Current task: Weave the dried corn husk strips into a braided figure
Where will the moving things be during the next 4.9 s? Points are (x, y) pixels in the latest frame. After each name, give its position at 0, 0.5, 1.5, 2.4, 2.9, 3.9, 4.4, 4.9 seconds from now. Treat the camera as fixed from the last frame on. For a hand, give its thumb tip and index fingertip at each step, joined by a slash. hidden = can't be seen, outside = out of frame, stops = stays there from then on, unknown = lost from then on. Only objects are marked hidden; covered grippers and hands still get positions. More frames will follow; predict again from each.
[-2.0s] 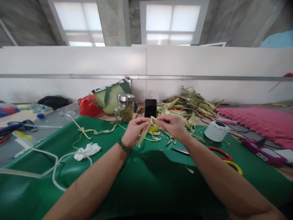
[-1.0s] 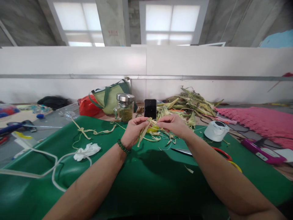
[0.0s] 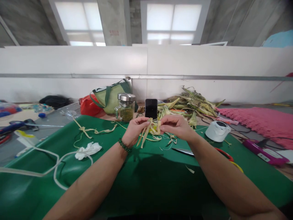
left hand: (153, 123)/(151, 120) (156, 127)/(153, 123) (157, 128)/(156, 127) (156, 128)/(153, 128) (155, 128)/(154, 126) (155, 126)/(156, 124) (157, 131)/(157, 126) (153, 127)/(153, 128)
right hand: (161, 128)/(159, 130) (154, 129)/(156, 127) (154, 121)/(155, 126) (154, 119)/(156, 126) (155, 129)/(158, 132) (155, 119)/(158, 125) (155, 119)/(158, 123) (156, 118)/(159, 129)

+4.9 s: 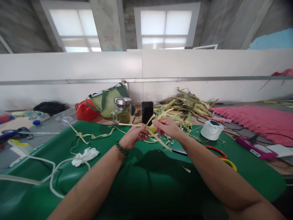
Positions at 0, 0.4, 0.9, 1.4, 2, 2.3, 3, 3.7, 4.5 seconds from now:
left hand: (150, 129)/(149, 131) (152, 130)/(152, 131) (154, 132)/(153, 135) (154, 128)/(148, 137) (154, 126)/(153, 131) (154, 128)/(153, 131) (154, 129)/(151, 133) (154, 127)/(152, 133) (150, 126)/(149, 126)
right hand: (151, 121)/(155, 131) (148, 133)/(148, 128) (154, 127)/(150, 125) (146, 136)/(150, 128) (152, 126)/(152, 129) (151, 124)/(154, 128) (165, 108)/(165, 111) (150, 132)/(148, 133) (152, 131)/(146, 132)

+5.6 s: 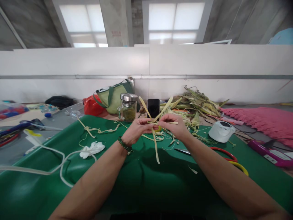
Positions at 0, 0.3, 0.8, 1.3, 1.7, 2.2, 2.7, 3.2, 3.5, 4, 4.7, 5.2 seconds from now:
left hand: (157, 125)/(157, 122) (153, 120)/(155, 120) (157, 124)/(160, 124) (159, 126)/(158, 131) (159, 124)/(158, 128) (156, 121)/(156, 125) (155, 121)/(155, 121) (159, 126)/(160, 125) (159, 125)/(160, 125) (163, 127)/(164, 128) (159, 126)/(161, 126) (159, 124)/(159, 127)
right hand: (157, 123)/(160, 123) (159, 122)/(161, 121) (155, 124)/(157, 124) (155, 126)/(157, 126) (155, 125)/(158, 124) (156, 122)/(160, 121) (153, 132)/(151, 130) (155, 124)/(156, 127) (156, 123)/(158, 125) (156, 122)/(159, 125) (156, 122)/(156, 126) (155, 123)/(155, 127)

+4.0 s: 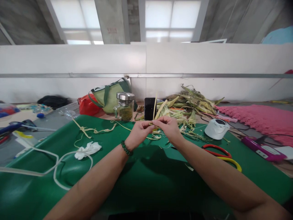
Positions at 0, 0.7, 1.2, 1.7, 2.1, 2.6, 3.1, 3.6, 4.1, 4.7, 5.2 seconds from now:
woven corn husk strips: (152, 123) (152, 122) (150, 121) (149, 122) (151, 125) (151, 126) (152, 128) (153, 130) (150, 125) stops
left hand: (160, 126)/(160, 127) (156, 125)/(158, 125) (156, 123)/(156, 126) (154, 123)/(154, 124) (155, 129)/(154, 130) (155, 128)/(154, 131) (158, 132)/(153, 135) (158, 132)/(155, 135) (155, 128)/(151, 129) (154, 127)/(152, 129) (156, 129)/(154, 134)
right hand: (153, 121)/(155, 124) (152, 121)/(153, 125) (152, 122)/(152, 126) (157, 117)/(158, 116) (152, 121)/(154, 125) (153, 120)/(155, 125) (153, 121)/(155, 127) (156, 130)/(155, 130) (161, 116)/(158, 119) (160, 126)/(156, 130) (152, 126)/(153, 127)

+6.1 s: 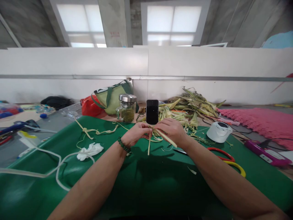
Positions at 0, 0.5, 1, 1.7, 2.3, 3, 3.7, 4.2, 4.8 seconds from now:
left hand: (155, 132)/(155, 132) (158, 129)/(156, 130) (155, 128)/(154, 124) (158, 130)/(156, 128) (160, 131)/(159, 132) (160, 128)/(158, 129) (159, 134)/(157, 138) (158, 128)/(156, 128) (161, 140)/(161, 140)
right hand: (156, 129)/(153, 130) (157, 121)/(161, 129) (156, 124)/(161, 126) (154, 132)/(152, 126) (158, 121)/(155, 120) (156, 122)/(158, 129) (157, 120)/(159, 124) (156, 121)/(158, 127) (153, 127)/(155, 131)

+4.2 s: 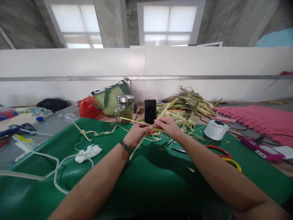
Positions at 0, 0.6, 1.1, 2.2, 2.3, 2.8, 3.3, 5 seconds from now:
woven corn husk strips: (152, 126) (153, 130) (154, 128) (146, 122) (145, 120) (149, 123) (153, 130) hidden
left hand: (156, 127)/(154, 128) (159, 139)/(159, 140) (158, 130)/(156, 130) (149, 120)/(148, 121) (149, 119)/(147, 120) (152, 124)/(152, 123) (157, 132)/(157, 135) unknown
right hand: (153, 121)/(156, 127) (151, 127)/(153, 130) (153, 124)/(157, 129) (160, 120)/(163, 125) (164, 113)/(164, 120) (158, 119)/(157, 121) (155, 122)/(156, 125) (166, 118)/(164, 127)

